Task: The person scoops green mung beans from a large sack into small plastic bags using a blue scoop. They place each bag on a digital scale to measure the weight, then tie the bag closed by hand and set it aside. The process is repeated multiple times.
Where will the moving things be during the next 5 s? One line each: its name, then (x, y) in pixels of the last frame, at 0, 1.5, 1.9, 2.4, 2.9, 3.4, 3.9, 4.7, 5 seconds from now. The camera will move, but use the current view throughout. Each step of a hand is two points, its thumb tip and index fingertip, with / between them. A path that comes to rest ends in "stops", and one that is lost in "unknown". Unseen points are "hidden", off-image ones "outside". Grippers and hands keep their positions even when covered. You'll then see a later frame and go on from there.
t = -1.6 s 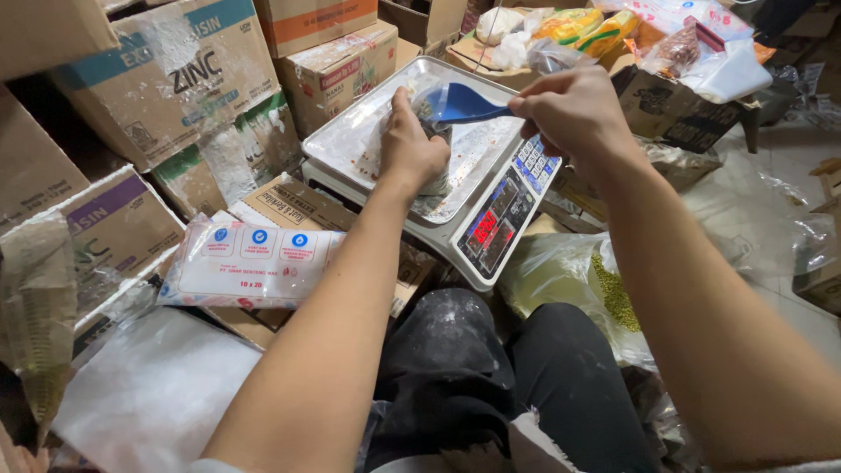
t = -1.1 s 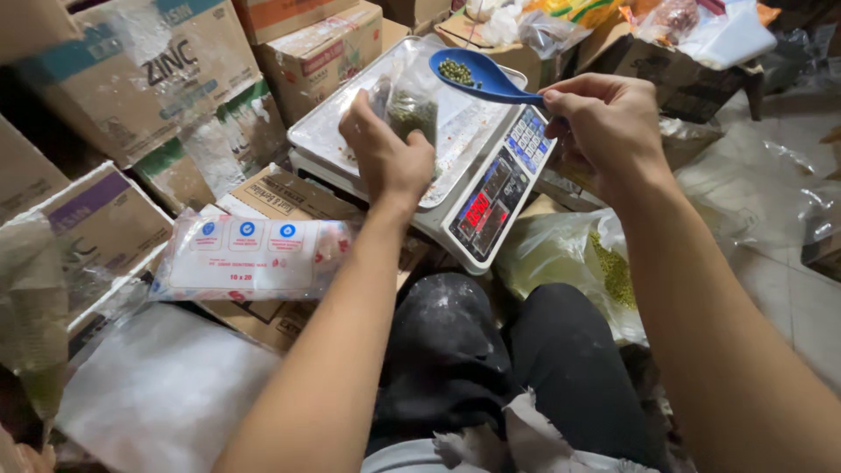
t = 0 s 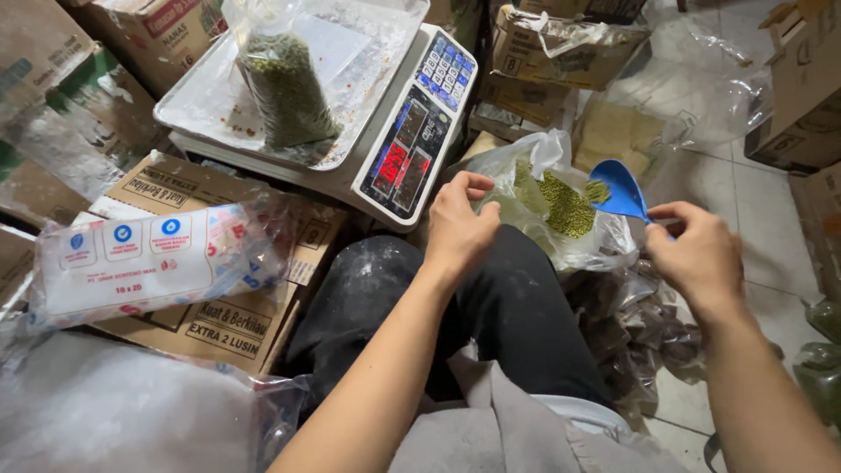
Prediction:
blue plastic scoop: (620, 193) outside outside (249, 16) (316, 2) (396, 80) (612, 168) (549, 121) (400, 198)
small clear bag of mung beans: (285, 89) (272, 68) (281, 58) (289, 66) (286, 63) (286, 89) stops
left hand: (493, 204)/(483, 185) (291, 109)/(223, 74) (298, 77)/(209, 32) (294, 70)/(198, 21) (302, 99)/(218, 65) (337, 141)/(287, 126) (467, 177)/(444, 149) (419, 169)/(398, 148) (342, 164)/(330, 145)
right hand: (651, 227)/(652, 212) outside outside outside (416, 5)/(405, 9) (488, 103)/(475, 101) (668, 193)/(652, 193) (608, 163)/(601, 158) (493, 203)/(483, 203)

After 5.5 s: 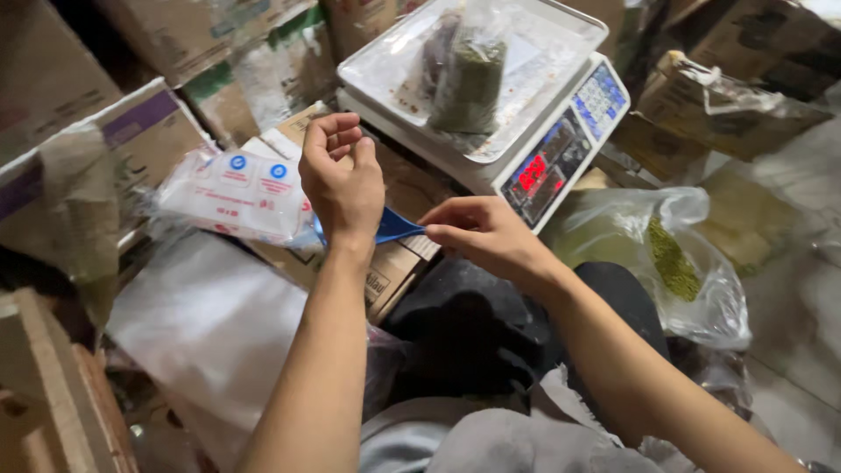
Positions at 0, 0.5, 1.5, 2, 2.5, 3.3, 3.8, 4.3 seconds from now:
blue plastic scoop: (392, 227) (384, 188) (344, 159) stops
small clear bag of mung beans: (469, 83) (469, 83) (469, 83) (489, 82) (487, 81) (528, 233) (514, 271) (518, 290)
printed pack of plastic bags: (244, 197) (238, 202) (250, 218) stops
left hand: (359, 143)/(348, 127) (355, 185)/(331, 151) (384, 129)/(374, 138) outside outside (588, 142)/(576, 137) (562, 248)/(520, 157) (533, 261)/(543, 245)
right hand: (426, 233)/(420, 232) (453, 202)/(447, 201) (404, 168)/(401, 162) outside outside (556, 220)/(530, 196) (577, 226)/(535, 201) (532, 252)/(513, 220)

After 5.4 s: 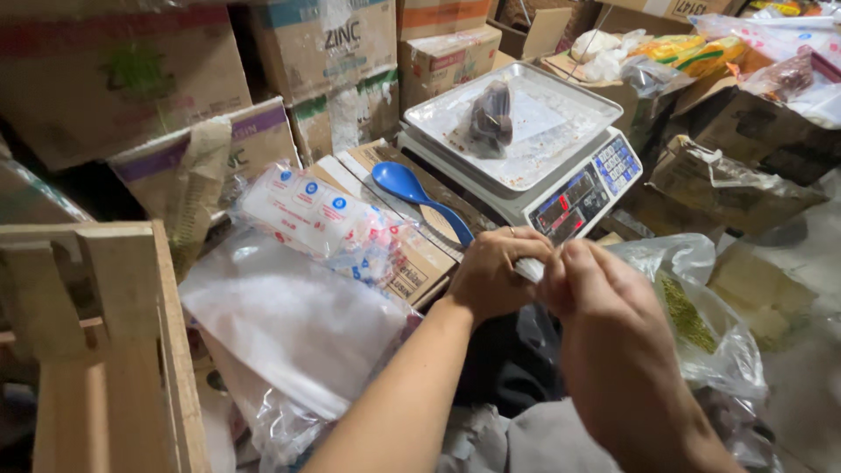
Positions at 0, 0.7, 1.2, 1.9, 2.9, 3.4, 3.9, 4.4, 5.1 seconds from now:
small clear bag of mung beans: (530, 279) (532, 288) (539, 282) (561, 290) (563, 286) (553, 287) (557, 306) (578, 312) (644, 331)
left hand: (550, 278)/(553, 265) (555, 248)/(567, 248) (586, 238)/(586, 247) (599, 252)/(603, 252) (607, 236)/(601, 223) (577, 244)/(595, 192) (583, 259)/(592, 279) (606, 278)/(620, 284) (684, 249)/(678, 257)
right hand: (578, 248)/(558, 288) (573, 249)/(538, 173) (616, 240)/(613, 235) (623, 254)/(630, 233) (636, 184)/(666, 147) (588, 240)/(589, 242) (607, 219)/(588, 178) (628, 286)/(635, 265) (665, 265)/(620, 260)

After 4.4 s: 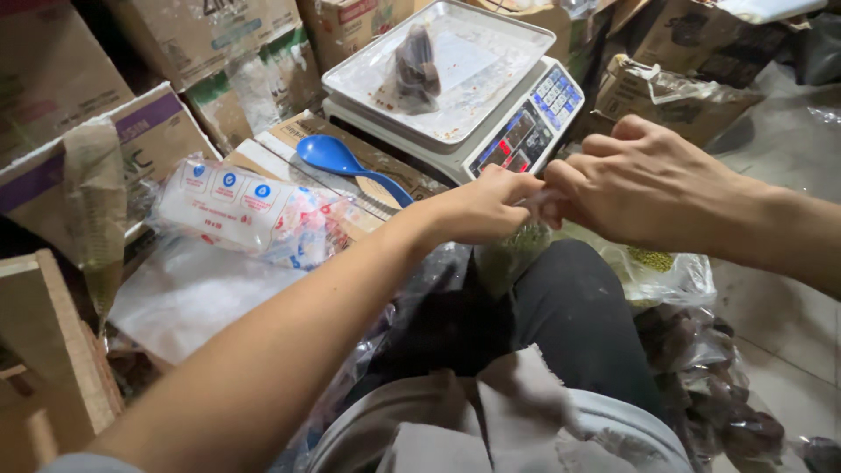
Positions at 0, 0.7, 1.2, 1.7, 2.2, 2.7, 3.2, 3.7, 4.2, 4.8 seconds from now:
small clear bag of mung beans: (513, 252) (568, 261) (543, 200) (502, 182) (486, 249) (475, 266) (472, 257) (471, 248) (475, 258) (474, 278)
left hand: (536, 212)/(553, 215) (602, 168)/(599, 177) (503, 157)/(492, 172) (487, 174)/(486, 178) (515, 188)/(518, 179) (492, 191)/(495, 183) (468, 177)/(472, 174) (458, 182)/(452, 172) (476, 192)/(475, 196) (506, 198)/(497, 196)
right hand: (554, 217)/(561, 194) (589, 188)/(545, 191) (478, 204)/(475, 202) (495, 197)/(503, 187) (539, 172)/(516, 185) (502, 196)/(505, 188) (480, 193)/(490, 192) (484, 199)/(470, 189) (490, 209)/(495, 193) (494, 212)/(494, 203)

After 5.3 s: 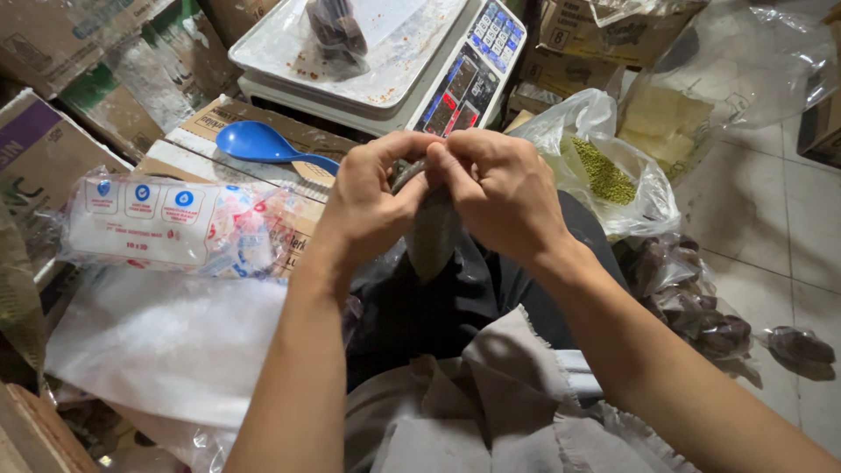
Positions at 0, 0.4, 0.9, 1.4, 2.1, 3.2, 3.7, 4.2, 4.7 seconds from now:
small clear bag of mung beans: (432, 234) (435, 240) (441, 243) (516, 185) (692, 350) outside hidden hidden hidden
left hand: (430, 172)/(442, 151) (426, 188)/(443, 164) (433, 194)/(447, 174) (513, 101)/(527, 108) (745, 290)/(725, 292) (830, 378)/(802, 370) (789, 278)/(773, 275) (596, 177)/(585, 160) (390, 148)/(394, 142)
right hand: (437, 153)/(440, 166) (446, 146)/(454, 174) (447, 141)/(454, 179) (545, 175)/(536, 135) (718, 345)/(702, 333) outside outside (697, 229)/(695, 216) (409, 267)/(386, 250)

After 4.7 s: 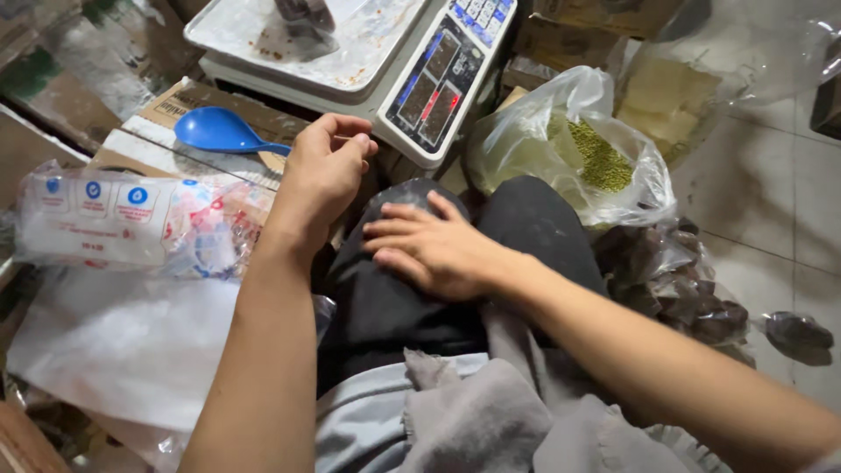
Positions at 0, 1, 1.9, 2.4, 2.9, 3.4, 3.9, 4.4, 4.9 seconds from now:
printed pack of plastic bags: (138, 223) (138, 223) (138, 223) (138, 223) (138, 223) (128, 216) (117, 221) (102, 222) (98, 229)
empty clear plastic bag: hidden hidden hidden hidden hidden hidden hidden (232, 203) (333, 144)
left hand: (364, 138)/(369, 130) (406, 287)/(376, 289) (420, 326)/(387, 319) (390, 268)/(393, 263) (207, 121)/(201, 177) (175, 196)/(132, 175) (184, 199)/(127, 171) (231, 205)/(130, 180) (245, 208)/(133, 170)
right hand: (387, 263)/(364, 245) (438, 187)/(436, 186) (403, 232)/(385, 226) (471, 205)/(460, 205) (309, 167)/(354, 194) (231, 230)/(231, 232) (221, 233)/(217, 221) (236, 214)/(244, 211) (403, 108)/(407, 107)

